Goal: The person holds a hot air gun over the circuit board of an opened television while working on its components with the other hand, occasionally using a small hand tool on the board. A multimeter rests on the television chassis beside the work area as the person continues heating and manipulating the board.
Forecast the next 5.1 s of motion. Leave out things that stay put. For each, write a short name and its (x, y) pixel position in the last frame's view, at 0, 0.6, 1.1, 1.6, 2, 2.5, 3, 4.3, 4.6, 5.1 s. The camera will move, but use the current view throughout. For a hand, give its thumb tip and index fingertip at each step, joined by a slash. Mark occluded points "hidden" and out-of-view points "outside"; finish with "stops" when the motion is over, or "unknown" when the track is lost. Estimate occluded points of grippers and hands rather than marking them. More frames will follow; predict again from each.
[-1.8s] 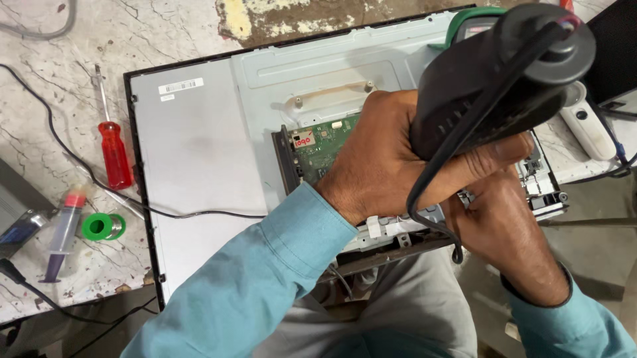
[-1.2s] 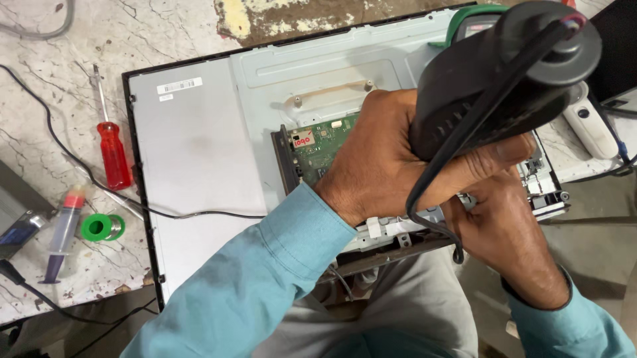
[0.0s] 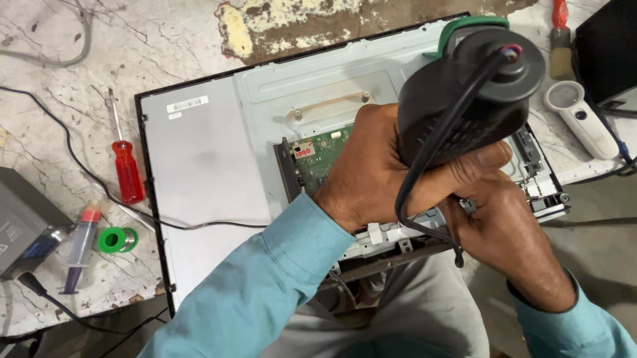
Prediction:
left hand: (515, 161)/(490, 148) (513, 161)/(488, 146) (515, 161)/(482, 153) (507, 162)/(483, 154) (516, 159)/(487, 145) (513, 162)/(484, 153) (514, 161)/(484, 152) (511, 163)/(478, 158) (511, 162)/(479, 157) (514, 162)/(484, 151)

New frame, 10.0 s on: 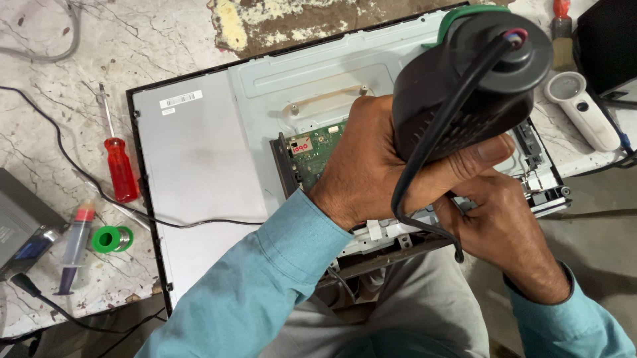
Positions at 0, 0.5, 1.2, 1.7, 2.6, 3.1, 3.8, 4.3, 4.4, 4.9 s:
left hand: (511, 154)/(484, 144) (514, 151)/(486, 142) (495, 161)/(481, 139) (497, 155)/(472, 126) (513, 153)/(481, 148) (510, 154)/(477, 154) (514, 156)/(478, 155) (515, 159)/(479, 156) (517, 157)/(478, 158) (510, 157)/(478, 158)
right hand: (437, 193)/(434, 186) (434, 192)/(435, 187) (453, 196)/(453, 184) (459, 189)/(454, 180) (440, 194)/(440, 179) stops

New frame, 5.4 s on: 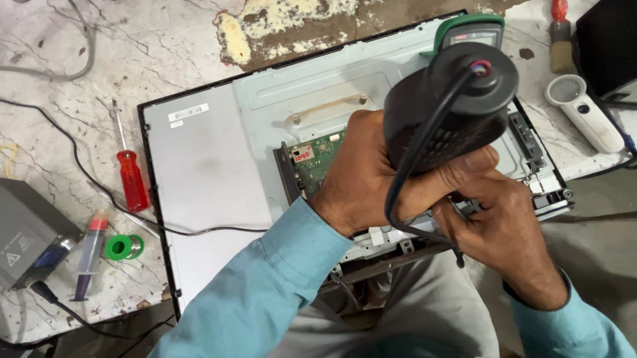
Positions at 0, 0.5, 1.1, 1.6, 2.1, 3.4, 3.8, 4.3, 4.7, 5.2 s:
black hot air gun: (448, 111) (440, 112) (438, 109) (442, 109) (444, 110) (408, 116) (431, 111) (364, 126) (377, 122) (431, 114)
small metal tweezers: hidden hidden hidden hidden hidden (446, 197) (448, 196) (426, 190) (431, 193) (451, 203)
left hand: (498, 163)/(473, 152) (495, 162)/(473, 147) (490, 161)/(469, 140) (499, 162)/(473, 141) (489, 166)/(470, 148) (463, 167)/(442, 139) (481, 164)/(464, 141) (439, 164)/(412, 162) (450, 165)/(425, 150) (481, 168)/(468, 137)
right hand: (442, 202)/(439, 184) (439, 201)/(440, 187) (441, 201)/(439, 184) (441, 201)/(438, 184) (440, 202)/(438, 184) (435, 200)/(431, 179) (438, 201)/(439, 187) (426, 206)/(420, 184) (427, 209)/(424, 187) (440, 202)/(440, 189)

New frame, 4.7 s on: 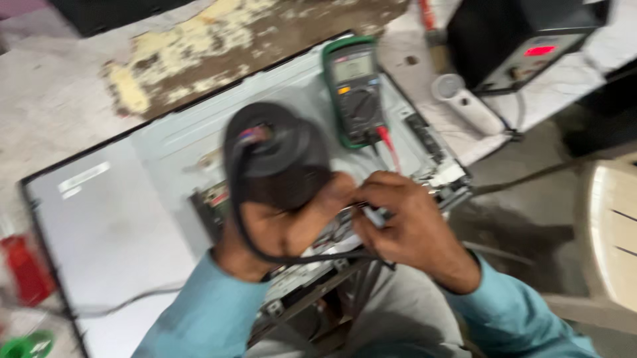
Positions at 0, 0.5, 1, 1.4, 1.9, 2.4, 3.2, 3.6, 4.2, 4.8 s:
black hot air gun: (277, 157) (325, 140) (325, 141) (327, 142) (329, 140) (325, 139) (334, 135) stops
small metal tweezers: (358, 206) (380, 210) (381, 212) stops
left hand: (353, 184)/(330, 174) (377, 184)/(365, 154) (377, 182)/(367, 156) (383, 180)/(372, 163) (379, 186)/(372, 163) (376, 184)/(367, 168) (377, 188)/(367, 165) (380, 187)/(369, 165) stops
right hand: (359, 222)/(350, 202) (370, 211)/(367, 199) (367, 211)/(364, 198) (367, 212)/(363, 198) (367, 215)/(362, 195) (367, 215)/(365, 194) (364, 213)/(360, 192) stops

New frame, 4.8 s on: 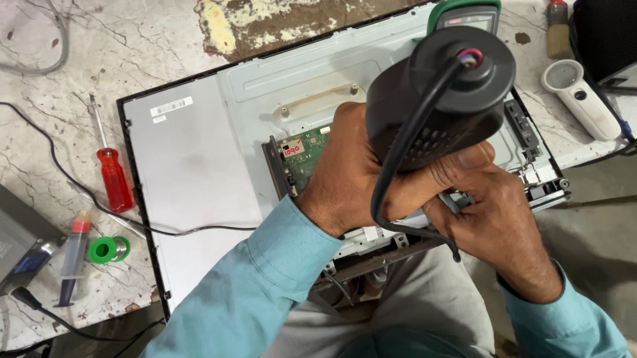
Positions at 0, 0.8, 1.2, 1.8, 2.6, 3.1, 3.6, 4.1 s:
left hand: (490, 163)/(465, 145) (475, 166)/(464, 141) (478, 162)/(463, 145) (479, 166)/(467, 136) (467, 170)/(473, 139) (474, 169)/(476, 142) (472, 170)/(472, 141) (492, 167)/(473, 144)

